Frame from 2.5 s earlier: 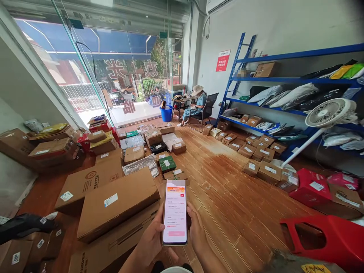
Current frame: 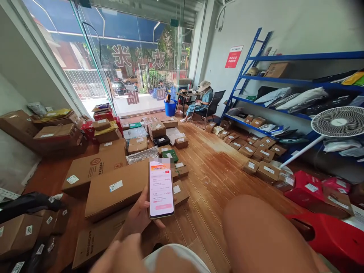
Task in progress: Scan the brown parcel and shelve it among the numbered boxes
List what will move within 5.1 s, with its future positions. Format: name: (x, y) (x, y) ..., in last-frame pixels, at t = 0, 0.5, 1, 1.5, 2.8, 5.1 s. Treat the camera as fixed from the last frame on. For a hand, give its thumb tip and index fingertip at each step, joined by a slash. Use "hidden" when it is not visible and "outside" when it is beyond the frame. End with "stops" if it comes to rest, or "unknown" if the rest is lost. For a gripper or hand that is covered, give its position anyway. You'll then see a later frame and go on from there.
smartphone: (161, 188) (161, 191) (160, 193) (159, 193) (152, 184) hidden
left hand: (150, 202)/(153, 176) (149, 205)/(152, 178) (149, 206)/(154, 179) (149, 205)/(154, 178) (141, 195)/(148, 172) unknown

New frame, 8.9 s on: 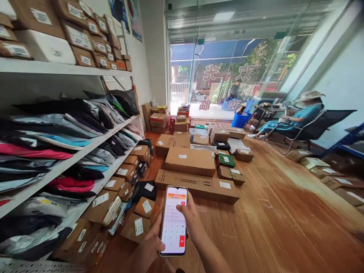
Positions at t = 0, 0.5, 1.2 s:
smartphone: (174, 221) (199, 219) (183, 202)
left hand: (161, 248)/(167, 206) (187, 241)/(185, 203) (171, 221)/(172, 188)
right hand: (177, 205)/(177, 191) (198, 204)/(203, 192) (196, 190)/(184, 188)

